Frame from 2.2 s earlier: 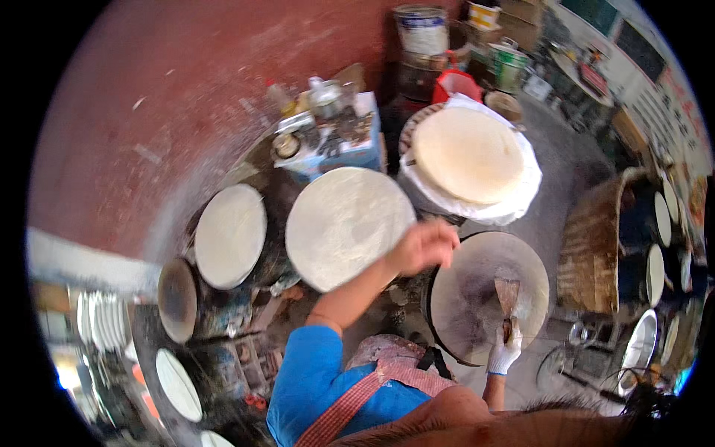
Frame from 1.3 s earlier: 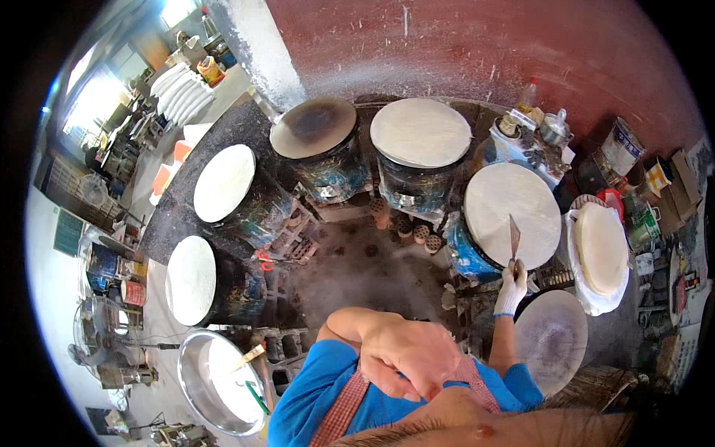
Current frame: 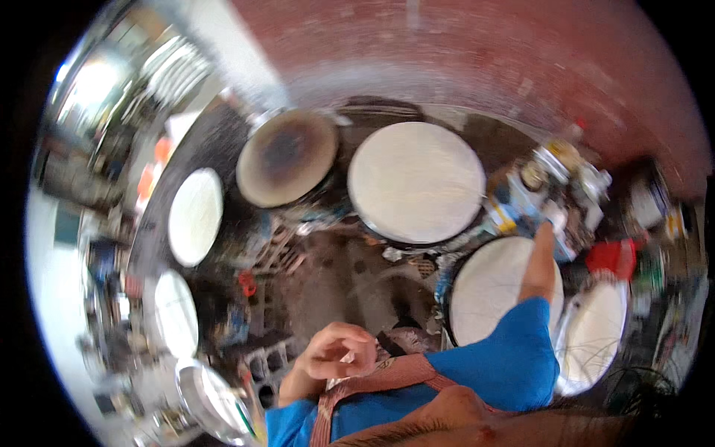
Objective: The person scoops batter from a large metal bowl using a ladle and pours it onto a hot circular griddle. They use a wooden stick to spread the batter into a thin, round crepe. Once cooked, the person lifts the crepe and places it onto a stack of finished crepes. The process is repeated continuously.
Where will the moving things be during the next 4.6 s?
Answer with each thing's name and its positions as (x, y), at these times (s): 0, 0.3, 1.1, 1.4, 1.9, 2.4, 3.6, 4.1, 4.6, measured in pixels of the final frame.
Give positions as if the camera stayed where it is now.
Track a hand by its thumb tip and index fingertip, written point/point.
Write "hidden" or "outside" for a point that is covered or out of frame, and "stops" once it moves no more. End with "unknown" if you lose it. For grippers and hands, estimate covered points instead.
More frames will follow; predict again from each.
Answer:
green-handled metal ladle: (241, 413) (241, 413) (244, 401) (239, 397) (207, 422) (246, 409) (186, 432) (170, 398) (221, 273)
long flat wooden stick: (233, 396) (233, 396) (226, 389) (194, 389) (187, 386) (212, 401) (180, 405) (182, 376) (275, 274)
left hand: (354, 376)/(364, 338) outside (251, 406)/(256, 407) (244, 397)/(246, 399) (219, 426)/(221, 425) (250, 412)/(253, 412) (191, 440)/(191, 435) (179, 413)/(176, 405) (219, 287)/(220, 284)
right hand: (551, 204)/(556, 209) (482, 181)/(489, 168) (256, 376)/(254, 370) (232, 365)/(232, 360) (207, 353)/(205, 346) (228, 374)/(227, 366) (207, 381)/(205, 376) (233, 372)/(236, 363) (349, 304)/(360, 299)

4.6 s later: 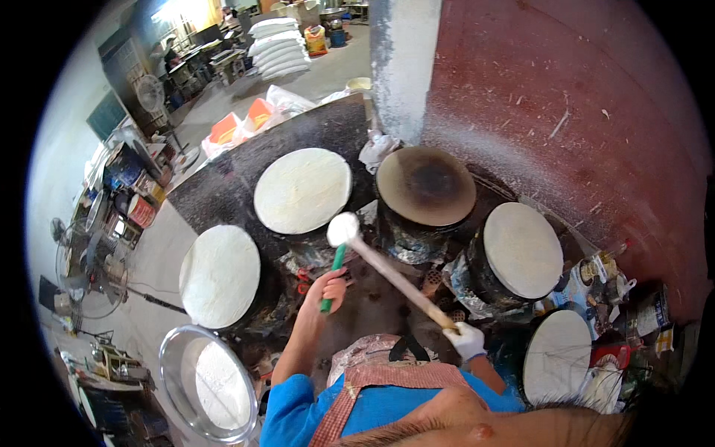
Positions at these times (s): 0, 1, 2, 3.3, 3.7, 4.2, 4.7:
green-handled metal ladle: (338, 257) (420, 139) (357, 215) (342, 245) (342, 250) (335, 268) (335, 269)
long flat wooden stick: (400, 282) (466, 197) (456, 195) (426, 184) (420, 175) (410, 185) (407, 189)
left hand: (332, 270)/(343, 268) (414, 165)/(410, 144) (349, 251)/(347, 230) (348, 276)/(339, 264) (349, 282)/(339, 272) (342, 297)/(334, 288) (347, 302)/(336, 290)
right hand: (447, 332)/(454, 330) (460, 232)/(465, 228) (459, 218)/(461, 216) (449, 205)/(446, 204) (450, 198)/(446, 197) stops

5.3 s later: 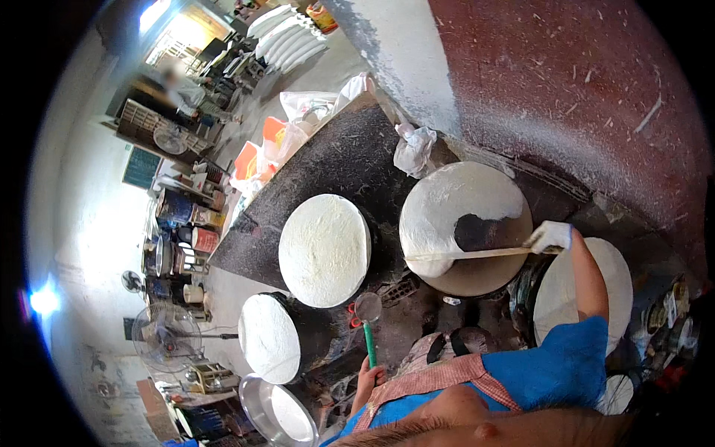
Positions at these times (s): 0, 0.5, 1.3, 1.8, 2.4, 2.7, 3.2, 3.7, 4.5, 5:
green-handled metal ladle: (369, 333) (368, 335) (347, 341) (356, 338) (379, 328) (375, 323) (361, 327) (359, 324) (435, 273) (393, 333)
long flat wooden stick: (475, 255) (488, 271) (451, 275) (471, 282) (494, 253) (516, 226) (526, 243) (517, 225) (469, 275) (466, 268)
left hand: (379, 366)/(372, 352) (373, 369)/(368, 353) (349, 374)/(348, 354) (358, 373)/(361, 353) (371, 362)/(375, 343) (371, 360)/(374, 340) (362, 359)/(365, 345) (357, 353)/(358, 343) (445, 297)/(444, 295) (388, 358)/(399, 352)
right hand: (535, 249)/(526, 244) (553, 284)/(544, 275) (456, 323)/(464, 316) (482, 324)/(487, 317) (499, 306)/(504, 300) (515, 276)/(522, 269) (512, 291)/(512, 283) (515, 273)/(521, 267) (477, 326)/(485, 322) (486, 344)/(494, 343)

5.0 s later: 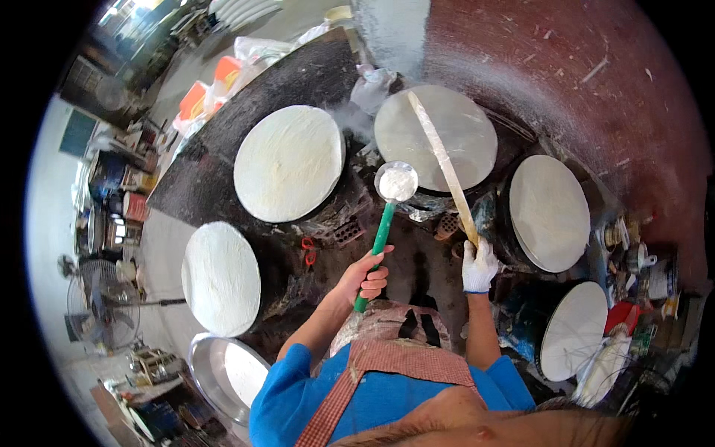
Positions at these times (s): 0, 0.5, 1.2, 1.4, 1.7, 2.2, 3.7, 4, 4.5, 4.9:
green-handled metal ladle: (384, 223) (353, 279) (316, 296) (316, 297) (314, 297) (320, 298) (311, 318) (326, 292) (415, 285) (419, 277)
long flat wooden stick: (445, 168) (391, 183) (336, 181) (329, 188) (342, 182) (399, 145) (233, 212) (390, 201) (490, 214) (493, 201)
left hand: (382, 254)/(391, 247) (359, 299)/(364, 293) (321, 320)/(329, 311) (321, 319)/(326, 312) (318, 320)/(325, 312) (322, 323)/(330, 315) (316, 343)/(319, 337) (316, 317)/(322, 321) (397, 308)/(408, 308) (402, 297)/(411, 299)
right hand: (471, 244)/(479, 241) (438, 228)/(441, 215) (384, 217)/(383, 203) (378, 220)/(379, 208) (387, 220)/(389, 209) (407, 209)/(412, 207) (294, 239)/(295, 233) (415, 261)/(424, 261) (516, 250)/(523, 242) (529, 239)/(535, 237)

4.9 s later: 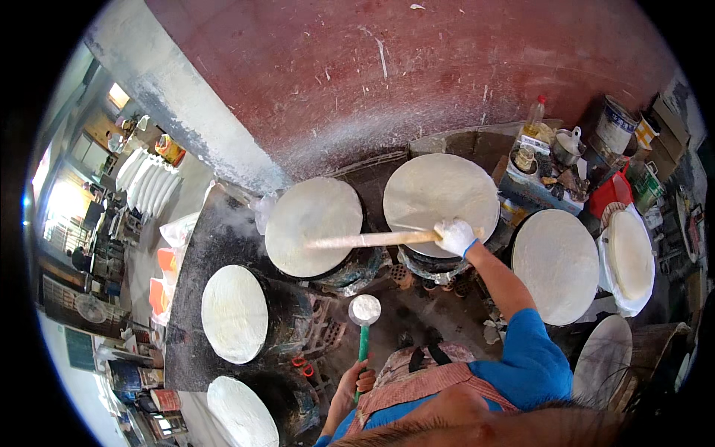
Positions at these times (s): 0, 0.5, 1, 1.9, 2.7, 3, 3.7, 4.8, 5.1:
green-handled metal ladle: (364, 339) (355, 326) (378, 321) (456, 317) (402, 396) outside outside outside outside
long flat wooden stick: (382, 239) (393, 110) (627, 118) (662, 282) (440, 248) (312, 398) outside outside (299, 425)
thin round crepe: (441, 201) (438, 161) (562, 139) (630, 255) stops
left hand: (362, 360)/(370, 357) (353, 351)/(360, 346) (374, 347)/(383, 341) (444, 344)/(454, 338) (411, 416)/(415, 401) outside outside outside outside
right hand: (438, 239)/(442, 233) (452, 142)/(454, 137) (608, 143)/(608, 145) (639, 293)/(637, 295) (501, 271)/(497, 265) (360, 381)/(350, 372) outside outside (359, 428)/(361, 414)

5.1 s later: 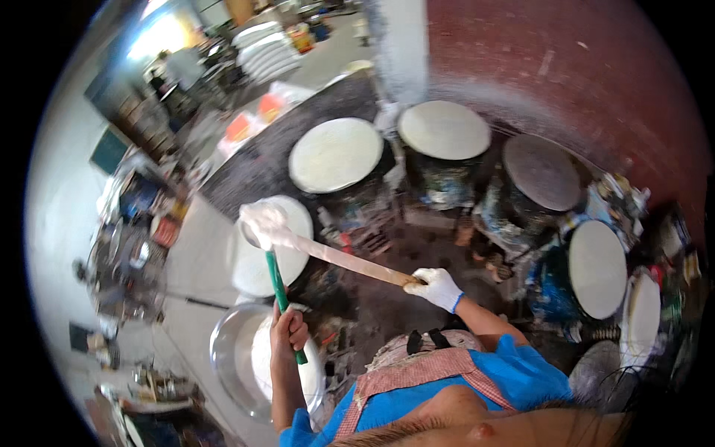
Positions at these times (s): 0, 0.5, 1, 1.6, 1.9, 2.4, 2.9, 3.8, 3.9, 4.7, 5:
green-handled metal ladle: (275, 277) (500, 195) (543, 162) (518, 150) (474, 175) (475, 175) (476, 181) (461, 183) (461, 183) (446, 195) (444, 201)
long flat wooden stick: (346, 260) (529, 241) (567, 199) (549, 173) (551, 178) (543, 174) (564, 175) (534, 168) (530, 181) (525, 167) (540, 185)
left hand: (287, 309)/(283, 290) (490, 206)/(501, 206) (529, 177)/(533, 161) (507, 168)/(509, 152) (466, 196)/(465, 181) (469, 197)/(465, 182) (476, 204)/(468, 190) (463, 210)/(457, 201) (464, 210)/(458, 202) (450, 221)/(442, 211) (451, 227)/(440, 218)
right hand: (406, 290)/(412, 282) (551, 299)/(555, 299) (564, 241)/(569, 236) (547, 205)/(550, 204) (543, 210)/(547, 210) (550, 207)/(550, 207) (569, 204)/(567, 204) (557, 198)/(553, 198) (558, 206)/(554, 206) (557, 190)/(552, 189) (572, 204)/(567, 202)

